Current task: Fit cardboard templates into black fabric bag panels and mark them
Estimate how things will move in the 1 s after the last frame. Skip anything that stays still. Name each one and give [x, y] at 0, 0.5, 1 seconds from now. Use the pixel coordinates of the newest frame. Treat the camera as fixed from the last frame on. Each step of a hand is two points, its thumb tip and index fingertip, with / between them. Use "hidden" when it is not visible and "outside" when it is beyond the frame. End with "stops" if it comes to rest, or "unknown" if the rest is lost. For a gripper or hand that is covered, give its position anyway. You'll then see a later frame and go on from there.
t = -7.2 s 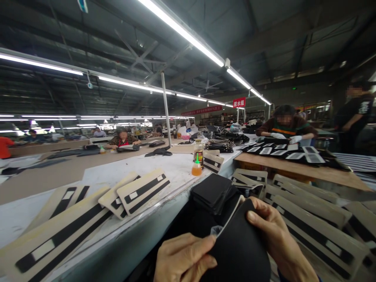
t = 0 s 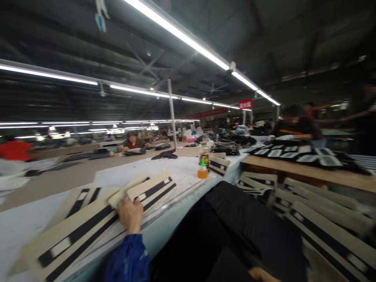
beige cardboard template with black stripes: [152, 192] [171, 204] [230, 239]

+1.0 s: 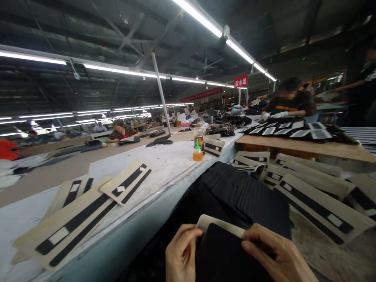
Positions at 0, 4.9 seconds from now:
beige cardboard template with black stripes: [219, 226] [295, 213]
black fabric bag panel: [226, 257] [239, 250]
left hand: [196, 231]/[204, 234] [208, 239]/[212, 248]
right hand: [241, 239]/[245, 252] [219, 234]/[220, 241]

